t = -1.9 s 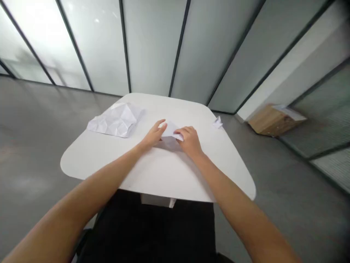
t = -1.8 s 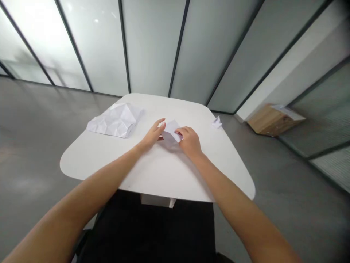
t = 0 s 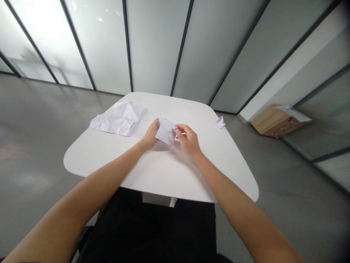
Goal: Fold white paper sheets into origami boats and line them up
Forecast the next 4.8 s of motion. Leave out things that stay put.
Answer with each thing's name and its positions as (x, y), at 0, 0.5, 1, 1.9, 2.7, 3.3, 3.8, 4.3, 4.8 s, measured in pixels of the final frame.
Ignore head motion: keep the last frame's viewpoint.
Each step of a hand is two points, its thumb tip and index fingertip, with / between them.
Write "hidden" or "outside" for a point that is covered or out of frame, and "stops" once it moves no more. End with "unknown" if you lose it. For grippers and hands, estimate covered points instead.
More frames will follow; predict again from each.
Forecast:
white origami paper sheet: (166, 132) (164, 134) (176, 134) (177, 144) (181, 146) (181, 149) (182, 146) (178, 132) (176, 134)
left hand: (170, 128)/(167, 122) (166, 131)/(163, 120) (170, 136)/(174, 128) (168, 139)/(183, 135) (164, 137)/(173, 136) (171, 146)/(176, 145) (175, 147)/(176, 145) (172, 136)/(175, 134) (176, 125)/(176, 132)
right hand: (175, 132)/(174, 127) (177, 130)/(179, 130) (187, 128)/(189, 127) (184, 127)/(181, 129) (183, 137)/(181, 135) (178, 139)/(177, 137) (184, 133)/(182, 130) (184, 127)/(180, 129) (186, 123)/(178, 131)

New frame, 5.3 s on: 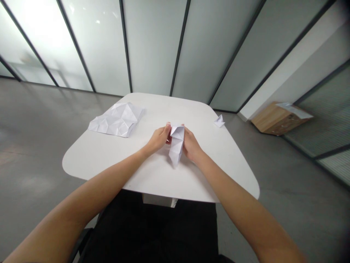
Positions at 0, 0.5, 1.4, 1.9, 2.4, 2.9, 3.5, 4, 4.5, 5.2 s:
white origami paper sheet: (177, 143) (173, 137) (172, 142) (176, 136) (174, 133) (170, 129) (170, 133) (144, 124) (121, 117) (119, 117)
white origami paper sheet: (219, 122) (219, 122) (219, 122) (219, 122) (219, 122) (219, 122) (219, 122) (220, 123) (216, 121) (173, 137)
left hand: (173, 122)/(173, 137) (171, 123)/(173, 133) (170, 122)/(172, 130) (173, 122)/(173, 133) (160, 116)/(159, 121) (143, 110)/(142, 114) (145, 119)/(151, 118) unknown
right hand: (182, 124)/(174, 131) (171, 128)/(175, 132) (174, 128)/(175, 135) (183, 125)/(183, 133) (194, 120)/(195, 128) (199, 122)/(201, 127) (210, 128)/(209, 125) (221, 130)/(227, 122) (222, 125)/(220, 124) (180, 138)/(176, 134)

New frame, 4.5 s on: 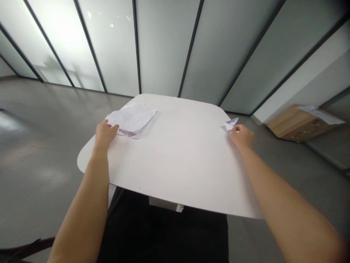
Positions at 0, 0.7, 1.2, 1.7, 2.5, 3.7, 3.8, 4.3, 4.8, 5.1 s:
white origami paper sheet: (230, 125) (185, 142) (183, 140) (186, 134) (187, 135) (190, 140) (189, 141) (188, 138) (190, 141) (188, 138)
left hand: (118, 127)/(111, 121) (175, 139)/(175, 142) (178, 137)/(177, 139) (183, 135)/(181, 127) (180, 134)/(182, 130) (178, 136)/(188, 131) (177, 135)/(188, 133) (182, 131)/(182, 133) (182, 142)/(188, 132) (182, 133)/(181, 132)
right hand: (235, 129)/(233, 128) (190, 141)/(185, 137) (184, 140)/(180, 130) (185, 133)/(190, 130) (180, 138)/(183, 130) (186, 132)/(185, 127) (185, 135)/(187, 126) (184, 140)/(186, 127) (192, 134)/(194, 126) (192, 128)/(186, 131)

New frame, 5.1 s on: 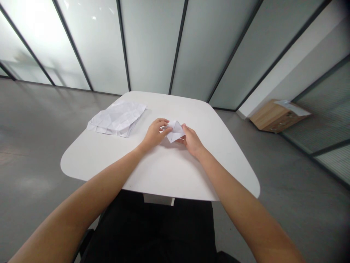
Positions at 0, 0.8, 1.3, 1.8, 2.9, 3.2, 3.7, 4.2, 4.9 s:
left hand: (171, 129)/(170, 128) (171, 125)/(170, 119) (164, 131)/(170, 121) (174, 134)/(175, 122) (173, 136)/(174, 124) (170, 132)/(170, 123) (168, 129)/(168, 119) (171, 129)/(165, 115) (172, 128)/(168, 121)
right hand: (180, 123)/(175, 127) (177, 127)/(181, 127) (175, 126)/(172, 131) (182, 121)/(177, 126) (184, 127)/(184, 122) (182, 126)/(182, 124) (176, 131)/(174, 132) (176, 130)/(178, 129) (176, 127)/(175, 132)

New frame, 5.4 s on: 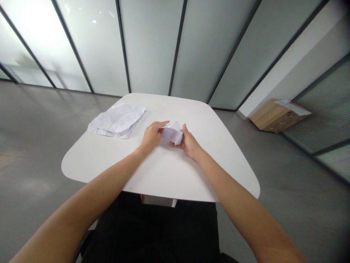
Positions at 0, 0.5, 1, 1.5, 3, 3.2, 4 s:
white origami paper sheet: (172, 133) (177, 133) (175, 137) (174, 140) (172, 129) (171, 123) (148, 129)
left hand: (160, 131)/(169, 123) (169, 136)/(170, 127) (166, 135)/(167, 137) (165, 141)/(167, 138) (169, 128)/(166, 129) (159, 119)/(157, 119) (122, 125)/(123, 119)
right hand: (181, 122)/(172, 132) (178, 133)/(179, 132) (179, 136)/(181, 132) (177, 147)/(180, 141) (176, 127)/(177, 127) (187, 122)/(190, 127) (176, 120)/(178, 117)

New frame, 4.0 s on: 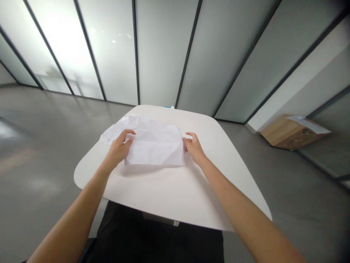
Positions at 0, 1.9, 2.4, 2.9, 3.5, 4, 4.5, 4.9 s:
white origami paper sheet: (155, 144) (124, 131) stops

